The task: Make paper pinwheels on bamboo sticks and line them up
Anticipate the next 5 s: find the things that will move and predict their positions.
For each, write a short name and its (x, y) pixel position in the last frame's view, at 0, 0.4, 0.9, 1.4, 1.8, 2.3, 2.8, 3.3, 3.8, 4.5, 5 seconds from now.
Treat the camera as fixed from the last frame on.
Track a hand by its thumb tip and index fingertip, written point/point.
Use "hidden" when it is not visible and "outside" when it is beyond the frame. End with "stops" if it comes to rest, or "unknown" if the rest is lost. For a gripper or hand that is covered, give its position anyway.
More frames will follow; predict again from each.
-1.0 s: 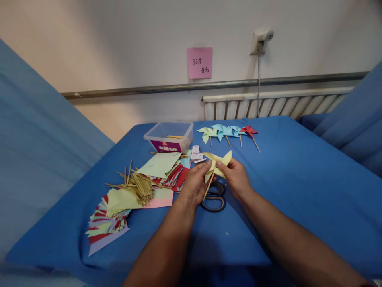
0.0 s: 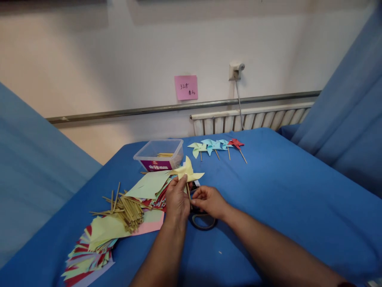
yellow paper pinwheel on a bamboo stick: (187, 173) (187, 173) (235, 144) (251, 141) (246, 141) (245, 141) (246, 143) stops
pale green slit paper square (pinwheel head): (149, 185) (149, 185) (149, 185) (149, 185) (149, 185) (149, 185) (149, 185) (149, 185) (150, 184) (197, 170) (202, 172)
left hand: (189, 175)/(184, 175) (187, 175)/(182, 176) (195, 176)/(195, 174) (206, 181)/(205, 181) (211, 185)/(209, 184) (213, 187)/(211, 186) (216, 189)/(213, 189) (194, 190)/(195, 187) (153, 190)/(154, 189) (184, 167)/(185, 165) (186, 172)/(195, 167)
right hand: (189, 202)/(194, 200) (189, 202)/(192, 201) (234, 164)/(232, 167) (255, 153)/(253, 155) (251, 151)/(251, 153) (249, 150)/(249, 153) (249, 154)/(248, 153) (209, 183)/(206, 180) (209, 179)/(206, 177) (209, 173)/(199, 171) (205, 176)/(205, 170)

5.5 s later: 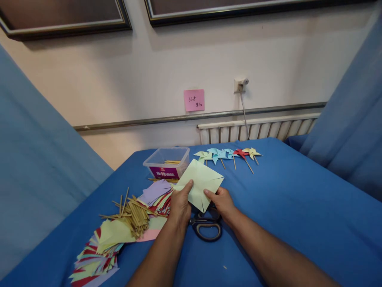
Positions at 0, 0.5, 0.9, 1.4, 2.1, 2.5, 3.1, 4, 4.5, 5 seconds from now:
pale green slit paper square (pinwheel head): (199, 183) (202, 180) (201, 178) (201, 176) (211, 187) (213, 182) (212, 181) (209, 184) (202, 177) (201, 179)
left hand: (195, 181)/(192, 177) (203, 184)/(199, 177) (201, 183)/(196, 177) (198, 180)/(197, 178) (207, 192)/(207, 186) (195, 178)/(191, 171) (203, 182)/(196, 189) (204, 183)/(206, 177) (199, 180)/(199, 174) (200, 182)/(197, 175)
right hand: (204, 190)/(203, 187) (205, 188)/(204, 189) (205, 188)/(206, 194) (207, 187)/(210, 195) (228, 170)/(211, 178) (217, 180)/(216, 178) (216, 181)/(216, 177) (218, 178)/(216, 182) (208, 190)/(205, 193) (209, 189)/(209, 199)

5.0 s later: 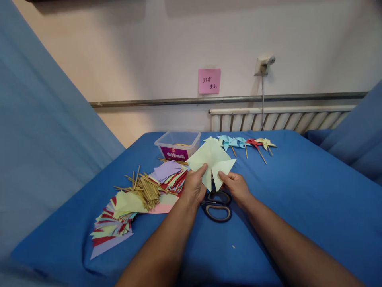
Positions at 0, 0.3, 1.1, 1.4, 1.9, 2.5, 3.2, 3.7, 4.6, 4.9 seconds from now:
pale green slit paper square (pinwheel head): (211, 161) (208, 161) (215, 165) (217, 165) (216, 166) (217, 166) (217, 166) (217, 165) (226, 179) (226, 171)
left hand: (210, 164)/(207, 157) (204, 162)/(202, 155) (216, 166)/(215, 160) (220, 168)/(217, 161) (222, 170)/(216, 160) (222, 171)/(215, 161) (222, 170)/(215, 161) (221, 170)/(214, 163) (226, 181)/(220, 163) (217, 167)/(207, 158)
right hand: (219, 171)/(218, 182) (230, 171)/(231, 159) (226, 171)/(227, 177) (227, 171)/(228, 178) (227, 172)/(228, 180) (226, 173)/(228, 181) (226, 173)/(227, 182) (226, 173)/(228, 169) (224, 179)/(223, 172) (228, 170)/(228, 166)

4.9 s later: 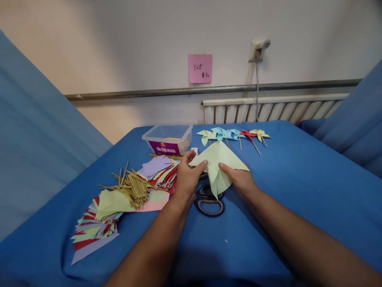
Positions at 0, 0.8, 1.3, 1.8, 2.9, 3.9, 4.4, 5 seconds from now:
pale green slit paper square (pinwheel head): (217, 166) (217, 168) (211, 165) (201, 162) (209, 167) (209, 166) (209, 167) (218, 179)
left hand: (208, 161)/(197, 152) (219, 171)/(214, 171) (213, 168)/(211, 166) (205, 163)/(204, 158) (217, 170)/(216, 167) (218, 171)/(216, 169) (217, 170)/(216, 170) (217, 185)/(219, 171)
right hand: (219, 164)/(219, 160) (217, 167)/(217, 163) (225, 163)/(226, 158) (219, 183)/(206, 171) (218, 175)/(220, 179) (218, 175)/(220, 179) (218, 176)/(220, 180) (220, 173)/(218, 162)

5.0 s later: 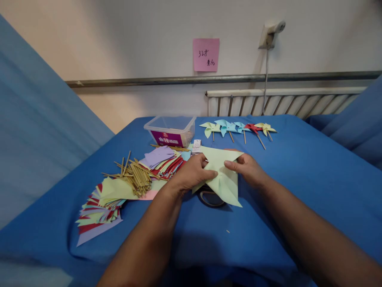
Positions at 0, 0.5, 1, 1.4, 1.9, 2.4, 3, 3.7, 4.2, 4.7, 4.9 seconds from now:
pale green slit paper square (pinwheel head): (220, 171) (222, 165) (222, 160) (212, 154) (211, 155) (215, 159) (215, 159) (219, 164) (223, 174) (222, 160) (220, 161)
left hand: (220, 176)/(222, 163) (219, 169)/(215, 153) (224, 162)/(222, 159) (210, 156)/(211, 150) (212, 157)/(213, 149) (218, 160)/(215, 154) (219, 160)/(216, 156) (220, 165)/(219, 160) (223, 176)/(226, 163) (222, 159)/(220, 158) (223, 163)/(222, 160)
right hand: (223, 164)/(221, 154) (219, 165)/(219, 156) (222, 158)/(224, 149) (226, 162)/(232, 142) (218, 168)/(217, 169) (222, 161)/(224, 168) (222, 162)/(224, 169) (227, 155)/(236, 136) (220, 173)/(218, 161) (225, 156)/(231, 151) (223, 159)/(228, 153)

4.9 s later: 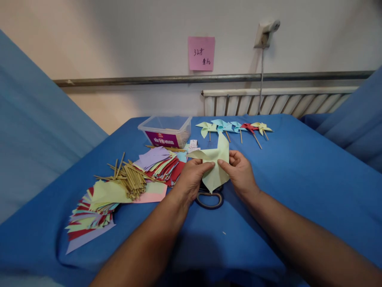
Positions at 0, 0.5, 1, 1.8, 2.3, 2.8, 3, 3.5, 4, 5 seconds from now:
pale green slit paper square (pinwheel head): (215, 162) (207, 158) (207, 158) (210, 160) (211, 161) (212, 162) (213, 162) (213, 162) (179, 145) (184, 145)
left hand: (219, 164)/(218, 161) (208, 159)/(208, 154) (208, 160)/(210, 152) (213, 162)/(212, 159) (215, 164)/(214, 160) (218, 165)/(215, 156) (218, 165)/(215, 156) (219, 166)/(216, 161) (182, 146)/(178, 140) (184, 147)/(181, 142)
right hand: (218, 160)/(223, 154) (222, 168)/(219, 150) (211, 176)/(211, 176) (216, 166)/(217, 169) (217, 164)/(219, 169) (217, 165)/(220, 170) (217, 166)/(219, 169) (217, 166)/(220, 171) (226, 154)/(227, 152) (199, 167)/(194, 165)

